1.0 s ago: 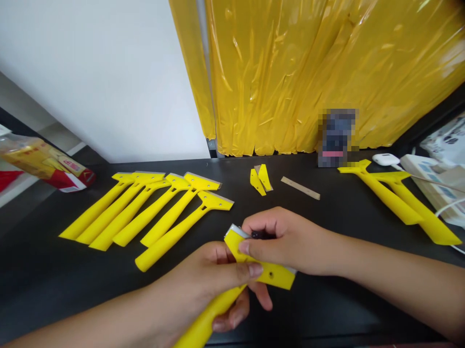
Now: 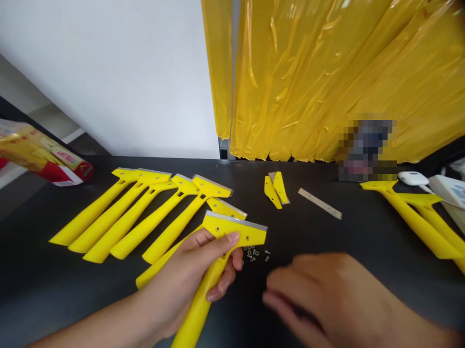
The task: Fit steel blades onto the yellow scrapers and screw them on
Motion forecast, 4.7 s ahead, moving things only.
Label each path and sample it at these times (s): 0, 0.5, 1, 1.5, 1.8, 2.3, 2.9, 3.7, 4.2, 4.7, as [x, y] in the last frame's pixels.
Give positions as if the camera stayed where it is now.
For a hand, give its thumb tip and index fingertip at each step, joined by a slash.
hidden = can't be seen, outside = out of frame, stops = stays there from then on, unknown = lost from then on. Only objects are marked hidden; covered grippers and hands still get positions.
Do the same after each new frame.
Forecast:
yellow scraper with steel blade: [219, 263] [217, 266] [218, 276] [237, 301] [232, 293] [233, 297] [231, 287] [221, 279] stops
screwdriver with dark red handle: [299, 312] [281, 281] [282, 279] [292, 252] [297, 248] [297, 256] [283, 253] [305, 225] [303, 244] [312, 250]
left hand: [242, 233]/[238, 267] [232, 233]/[233, 260] [232, 239]/[236, 284] [250, 266]/[257, 319] [253, 262]/[253, 300] [257, 266]/[252, 289] [255, 256]/[261, 285] [244, 243]/[251, 270] stops
right hand: [276, 280]/[279, 293] [277, 273]/[262, 271] [276, 273]/[267, 280] [272, 279]/[278, 275] [281, 244]/[301, 279] [271, 276]/[277, 281] [263, 266]/[270, 279] [292, 231]/[294, 233] [285, 250]/[285, 254] [295, 257]/[295, 261]

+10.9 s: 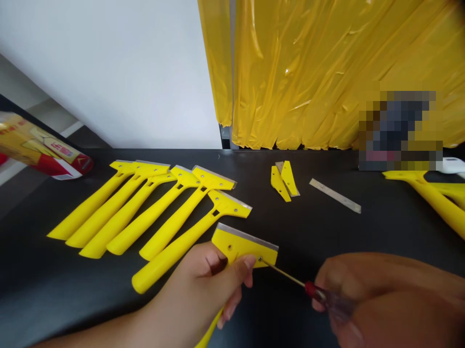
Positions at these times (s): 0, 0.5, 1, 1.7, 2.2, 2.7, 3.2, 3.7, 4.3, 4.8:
yellow scraper with steel blade: [231, 280] [229, 277] [224, 266] [225, 254] [238, 280] outside [251, 321] [252, 308] [229, 265] [229, 262]
screwdriver with dark red handle: hidden hidden [351, 254] [303, 265] [307, 267] [313, 269] [304, 250] [294, 247] [334, 212] [308, 208]
small silver screw: hidden hidden [252, 234] [256, 220] [283, 261] outside [310, 320] [301, 306] [271, 245] [268, 241]
left hand: [261, 251]/[247, 286] [257, 249]/[245, 283] [233, 229]/[251, 258] [226, 216]/[241, 242] [249, 237]/[257, 261] [291, 327]/[290, 326] [279, 295]/[277, 297] [273, 271]/[270, 279] [237, 226]/[237, 233] [240, 229]/[235, 235]

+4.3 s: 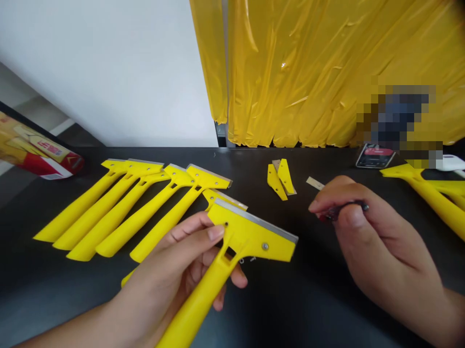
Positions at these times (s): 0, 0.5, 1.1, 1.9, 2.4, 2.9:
screwdriver with dark red handle: [331, 212] [304, 207] [299, 212] stops
left hand: [230, 226]/[230, 234] [233, 229]/[229, 235] [239, 235]/[228, 238] [237, 232]/[228, 238] [237, 230]/[228, 236] [234, 229]/[227, 234]
right hand: [333, 209]/[312, 212] [302, 188]/[303, 204] [295, 193]/[296, 211] stops

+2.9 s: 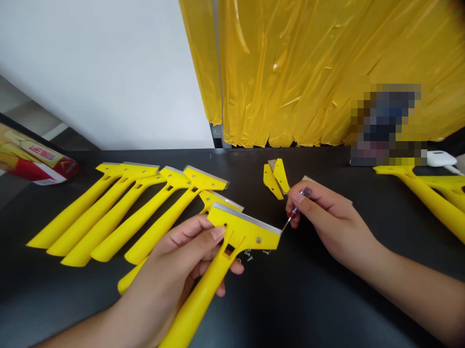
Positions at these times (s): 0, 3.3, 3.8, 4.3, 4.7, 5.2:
yellow scraper with steel blade: [221, 264] [232, 292] [229, 287] [228, 283] [229, 288] [231, 292]
screwdriver with dark red handle: [294, 211] hidden [311, 248] [311, 242] [304, 240] [294, 220]
small silver screw: [259, 240] [276, 274] [272, 270] [269, 267] [272, 270] [276, 273]
small silver screw: [266, 252] hidden [236, 244] [239, 243] [238, 246] [244, 245]
left hand: [230, 230]/[224, 235] [239, 246]/[240, 262] unknown

